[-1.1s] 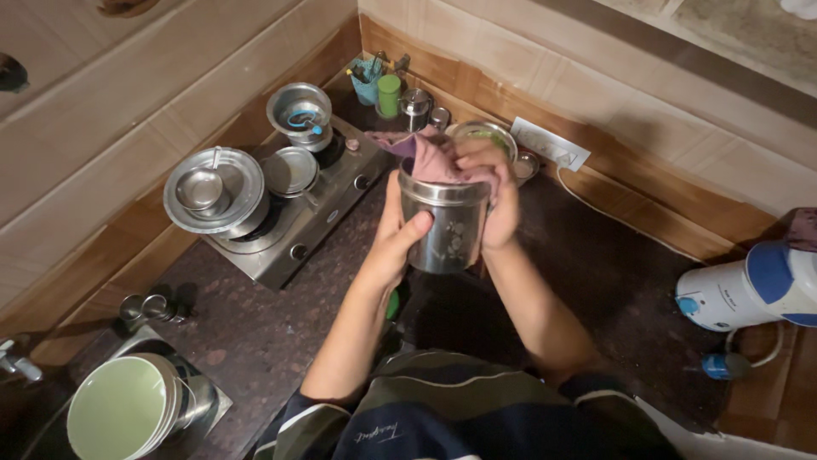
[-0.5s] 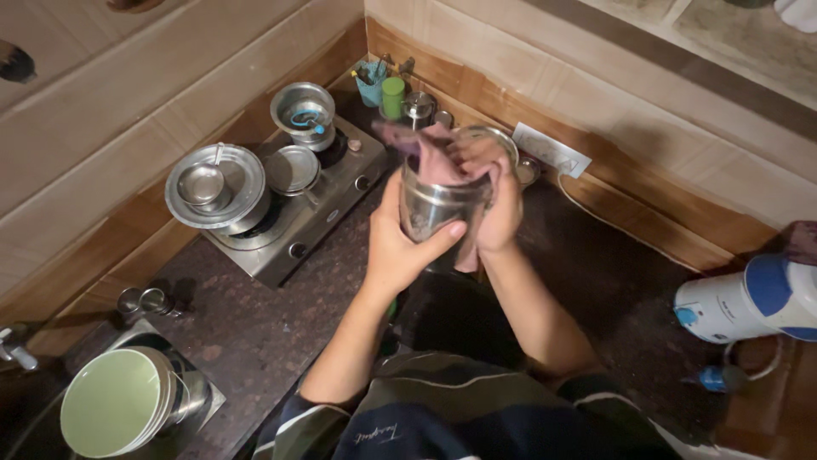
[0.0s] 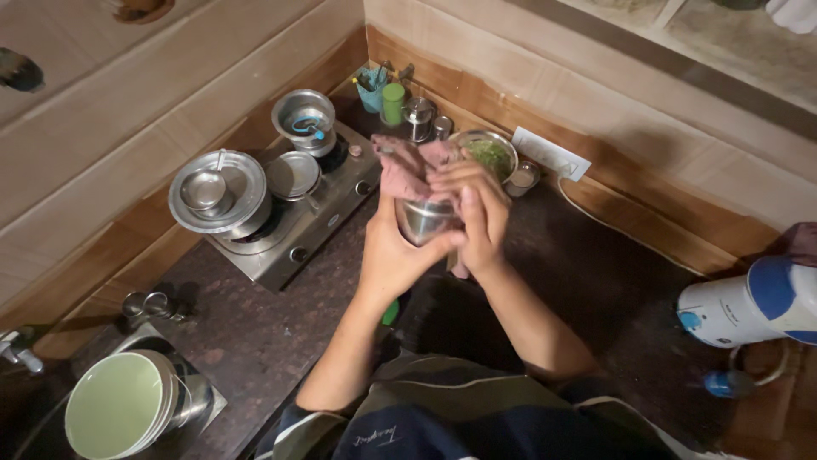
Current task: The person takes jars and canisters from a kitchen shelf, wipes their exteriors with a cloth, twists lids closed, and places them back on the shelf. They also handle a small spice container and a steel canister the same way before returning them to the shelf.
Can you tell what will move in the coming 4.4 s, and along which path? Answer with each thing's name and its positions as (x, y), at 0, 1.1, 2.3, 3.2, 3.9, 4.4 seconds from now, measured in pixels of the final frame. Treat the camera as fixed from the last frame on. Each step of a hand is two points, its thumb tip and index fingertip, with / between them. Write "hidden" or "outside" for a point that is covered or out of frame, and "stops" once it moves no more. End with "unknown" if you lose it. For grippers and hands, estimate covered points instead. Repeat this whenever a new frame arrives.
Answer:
steel canister with lid: (428, 211) (429, 206) (457, 186) (513, 163) outside hidden
pink cloth: (414, 170) (443, 141) (460, 270) (604, 155) (807, 110) (816, 113)
left hand: (457, 235)/(418, 184) (448, 222)/(428, 174) (475, 217)/(424, 151) (531, 195)/(489, 128) outside outside
right hand: (466, 187)/(437, 190) (484, 199)/(470, 151) (453, 205)/(441, 201) (640, 114)/(647, 110) (758, 55)/(771, 47) (769, 56)/(761, 65)

